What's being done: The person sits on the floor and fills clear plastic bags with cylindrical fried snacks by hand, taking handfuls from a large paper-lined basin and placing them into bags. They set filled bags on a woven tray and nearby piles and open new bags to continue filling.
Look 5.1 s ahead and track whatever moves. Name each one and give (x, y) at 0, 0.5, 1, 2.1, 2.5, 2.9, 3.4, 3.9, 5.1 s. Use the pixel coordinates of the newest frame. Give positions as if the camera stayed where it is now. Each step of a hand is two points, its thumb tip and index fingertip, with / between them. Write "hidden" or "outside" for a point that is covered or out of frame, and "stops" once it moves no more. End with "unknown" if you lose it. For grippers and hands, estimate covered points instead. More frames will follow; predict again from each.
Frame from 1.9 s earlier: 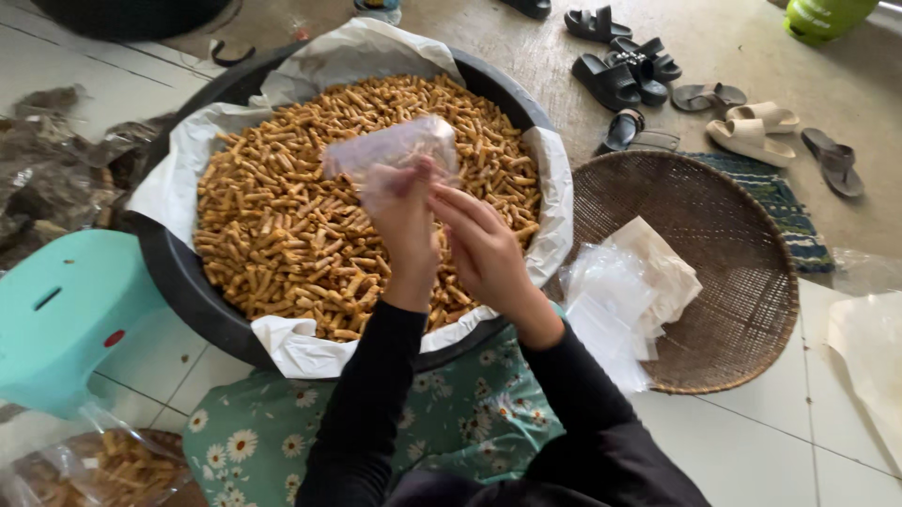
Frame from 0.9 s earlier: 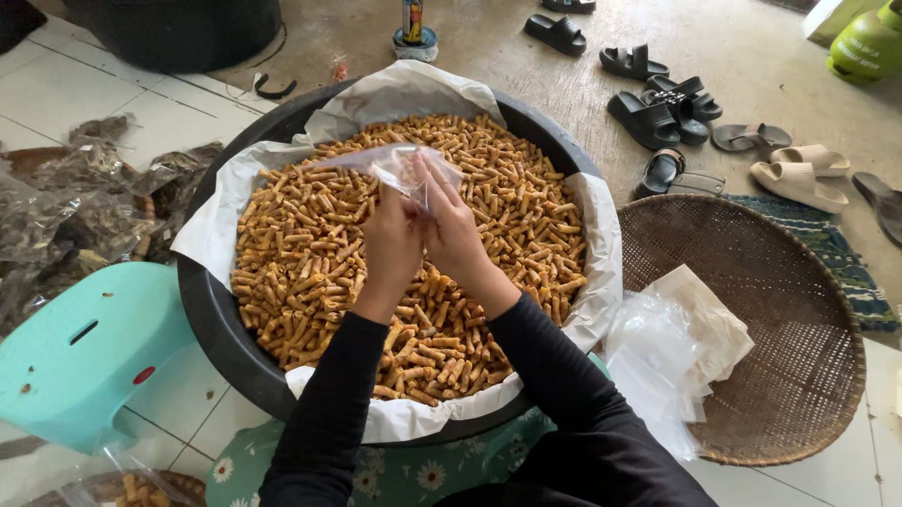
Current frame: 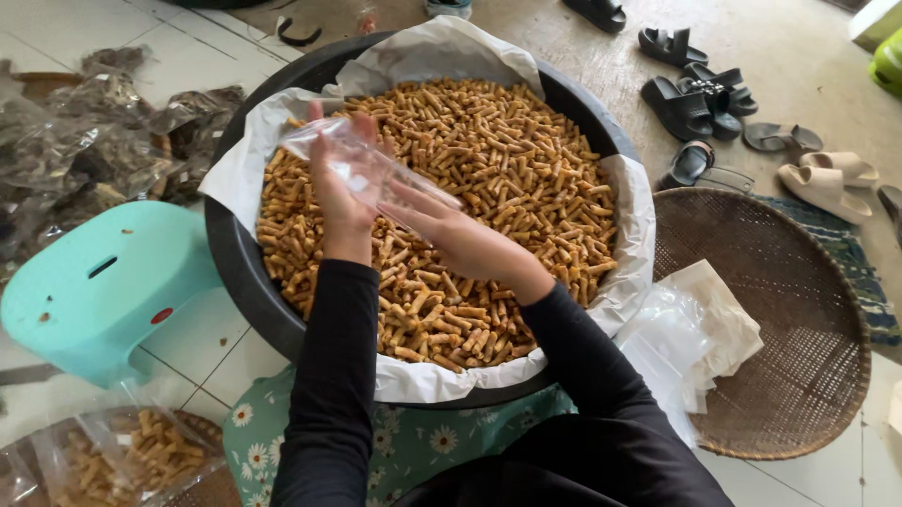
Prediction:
clear plastic bag: (364, 166) (336, 141) (369, 127) (384, 143) (349, 143) (379, 138) (399, 140) (405, 137) outside
handful of fried snack sticks: hidden hidden hidden (388, 136) (355, 156) (370, 166) (377, 178) (382, 180) hidden
handful of fried snack sticks: hidden hidden hidden hidden hidden hidden (459, 248) (450, 55) outside
left hand: (314, 137)/(309, 106) (247, 171)/(290, 134) (291, 152)/(323, 143) (329, 172)/(371, 142) (297, 177)/(338, 122) (304, 175)/(362, 121) (326, 182)/(377, 149) (335, 179)/(380, 159) outside
right hand: (444, 243)/(383, 207) (368, 287)/(349, 227) (385, 274)/(373, 241) (402, 98)/(379, 85) (442, 200)/(440, 157) (457, 289)/(446, 229) (468, 266)/(463, 252) (447, 74)/(438, 49) (466, 228)/(460, 217)

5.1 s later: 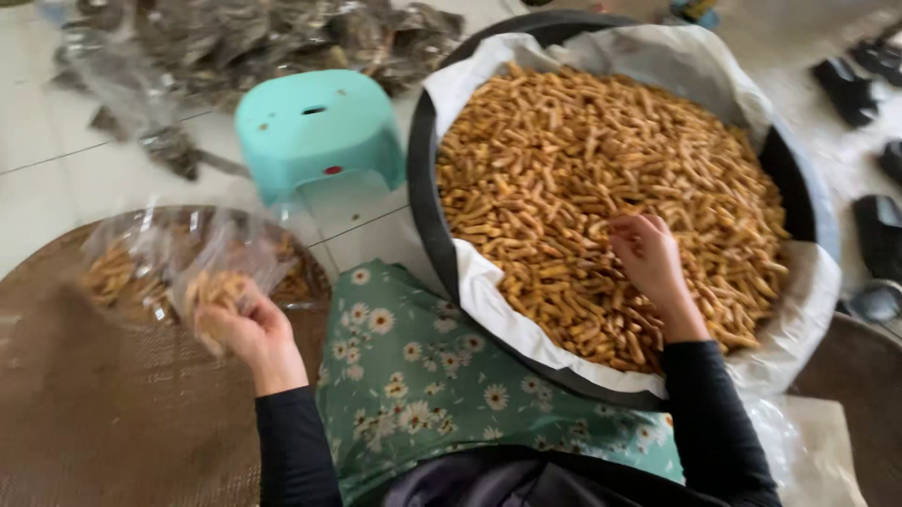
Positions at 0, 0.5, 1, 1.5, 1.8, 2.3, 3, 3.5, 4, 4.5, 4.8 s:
clear plastic bag: (225, 279) (237, 272) (292, 279) stops
clear plastic bag: hidden hidden hidden hidden hidden hidden outside (602, 128) (605, 141) (618, 141) (631, 145)
left hand: (191, 306)/(212, 281) (221, 269)/(243, 251) (580, 407)/(592, 410) outside outside outside outside (576, 146)/(562, 152) (619, 139)/(592, 152) (635, 154)/(605, 156) (641, 172)/(613, 124)
right hand: (614, 238)/(615, 225) (624, 238)/(627, 224) (798, 286)/(819, 269) (640, 274)/(651, 256) (636, 277)/(644, 262) (634, 279)/(640, 266) (671, 272)/(673, 263) (708, 244)/(711, 236) (618, 202)/(622, 171) (630, 200)/(640, 169) (658, 192)/(693, 156)

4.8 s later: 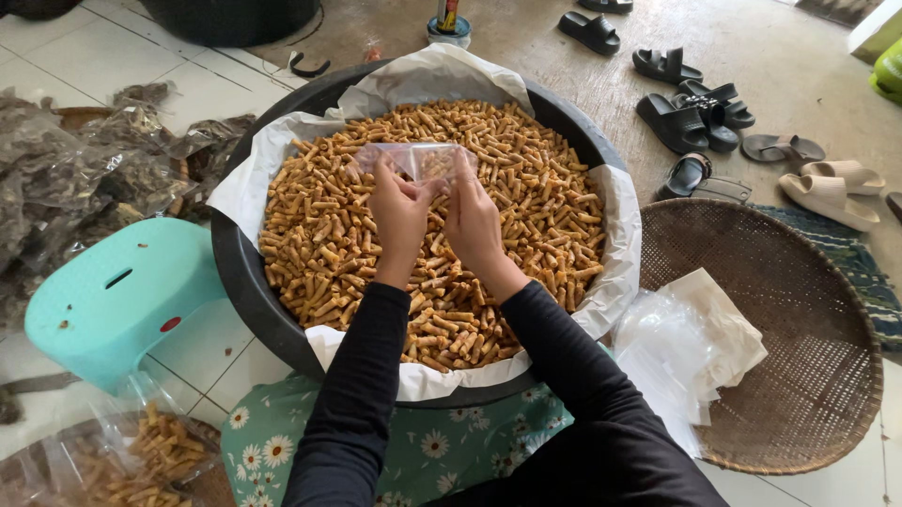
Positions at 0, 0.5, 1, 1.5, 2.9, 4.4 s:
clear plastic bag: (413, 165) (431, 148) (409, 165) (330, 188) (381, 164) (390, 166)
handful of fried snack sticks: hidden hidden hidden hidden (471, 131) (384, 202)
left hand: (436, 181)/(393, 154) (459, 201)/(452, 145) (420, 180)/(419, 152) (260, 183)/(269, 169) (324, 192)/(369, 177) (338, 198)/(381, 178)
right hand: (454, 192)/(460, 151) (454, 180)/(461, 139) (414, 210)/(409, 176) (409, 290)/(385, 249) (459, 165)/(455, 156) (481, 311)/(446, 282)

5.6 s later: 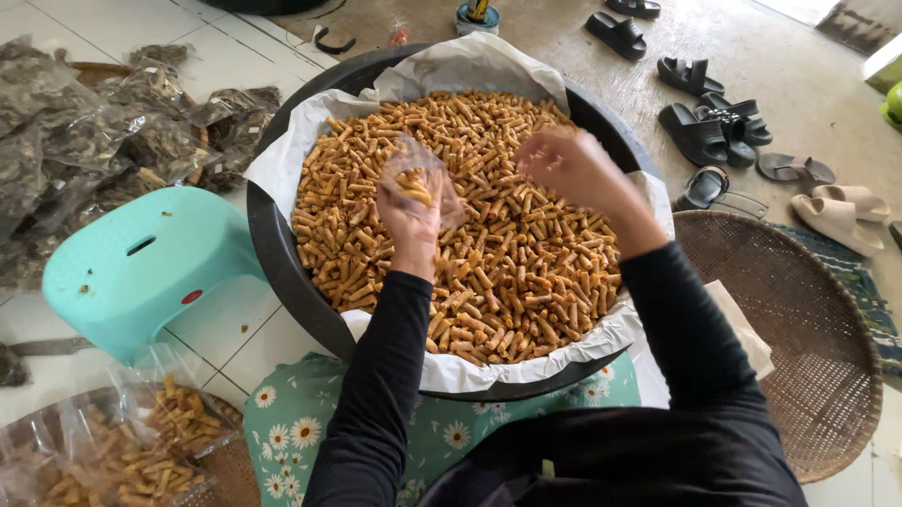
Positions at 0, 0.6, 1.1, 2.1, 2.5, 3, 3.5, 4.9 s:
clear plastic bag: (419, 180) (432, 173) (420, 147) (151, 471) (219, 488) stops
handful of fried snack sticks: (413, 186) (412, 181) (405, 167) (158, 501) hidden hidden hidden hidden
left hand: (378, 184)/(397, 163) (384, 173)/(398, 167) (374, 170)/(387, 157) (128, 465)/(145, 440) (631, 437)/(631, 430) (674, 447)/(676, 439) (673, 453)/(682, 442) (432, 154)/(426, 174)
right hand: (525, 173)/(519, 166) (514, 239)/(512, 239) (467, 127)/(450, 106) (515, 207)/(512, 197) (578, 199)/(576, 185) (539, 252)/(537, 244) (537, 254)/(536, 248) (467, 211)/(456, 175)

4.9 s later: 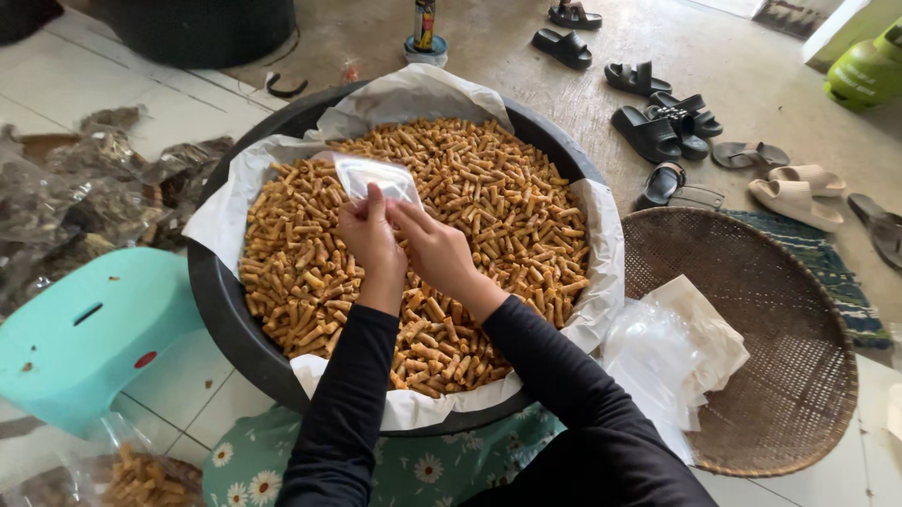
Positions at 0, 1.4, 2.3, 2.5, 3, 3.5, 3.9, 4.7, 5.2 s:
clear plastic bag: (372, 180) (382, 208) (318, 192) (337, 190) (357, 187) (358, 188) (383, 189) stops
handful of fried snack sticks: hidden hidden hidden hidden hidden (415, 309) (426, 130) (377, 107) (379, 147)
left hand: (372, 187)/(370, 207) (341, 191)/(356, 168) (236, 220)/(260, 198) (254, 214)/(283, 195) (282, 211)/(312, 193) (290, 217)/(336, 191) (308, 223)/(351, 204) (317, 231)/(359, 210) (312, 235)/(358, 210)
right hand: (410, 240)/(393, 207) (396, 259)/(381, 208) (380, 375)/(348, 342) (378, 375)/(359, 341) (380, 378)/(374, 348) (422, 319)/(422, 307) (424, 168)/(418, 149) (351, 78)/(364, 82) (375, 97)/(366, 129)

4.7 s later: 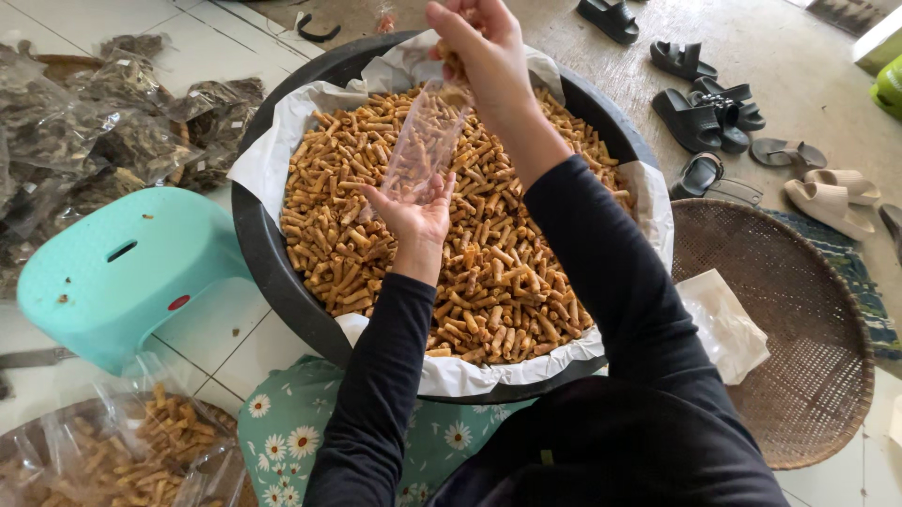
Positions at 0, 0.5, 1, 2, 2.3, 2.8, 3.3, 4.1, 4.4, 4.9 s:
handful of fried snack sticks: (454, 59) (447, 104) (382, 177) (398, 187) hidden hidden hidden hidden hidden hidden
handful of fried snack sticks: hidden hidden hidden (483, 85) (436, 127) (390, 177) (394, 160) (410, 165) (401, 162) (395, 159)
left hand: (360, 187)/(399, 170) (353, 191)/(397, 170) (332, 176)/(375, 148) (347, 187)/(388, 167) (347, 193)/(389, 166) (348, 183)/(377, 159) (368, 160)/(376, 148) (377, 170)/(385, 151) (367, 161)/(383, 152) (361, 165)/(371, 147)
right hand: (433, 24)/(442, 31) (453, 48)/(436, 83) (448, 299)/(440, 250) (468, 109)/(464, 83) (435, 122)/(410, 103) (501, 133)/(497, 127) (506, 295)/(483, 280) (452, 126)/(439, 102) (505, 116)/(496, 104) (479, 246)/(480, 239)

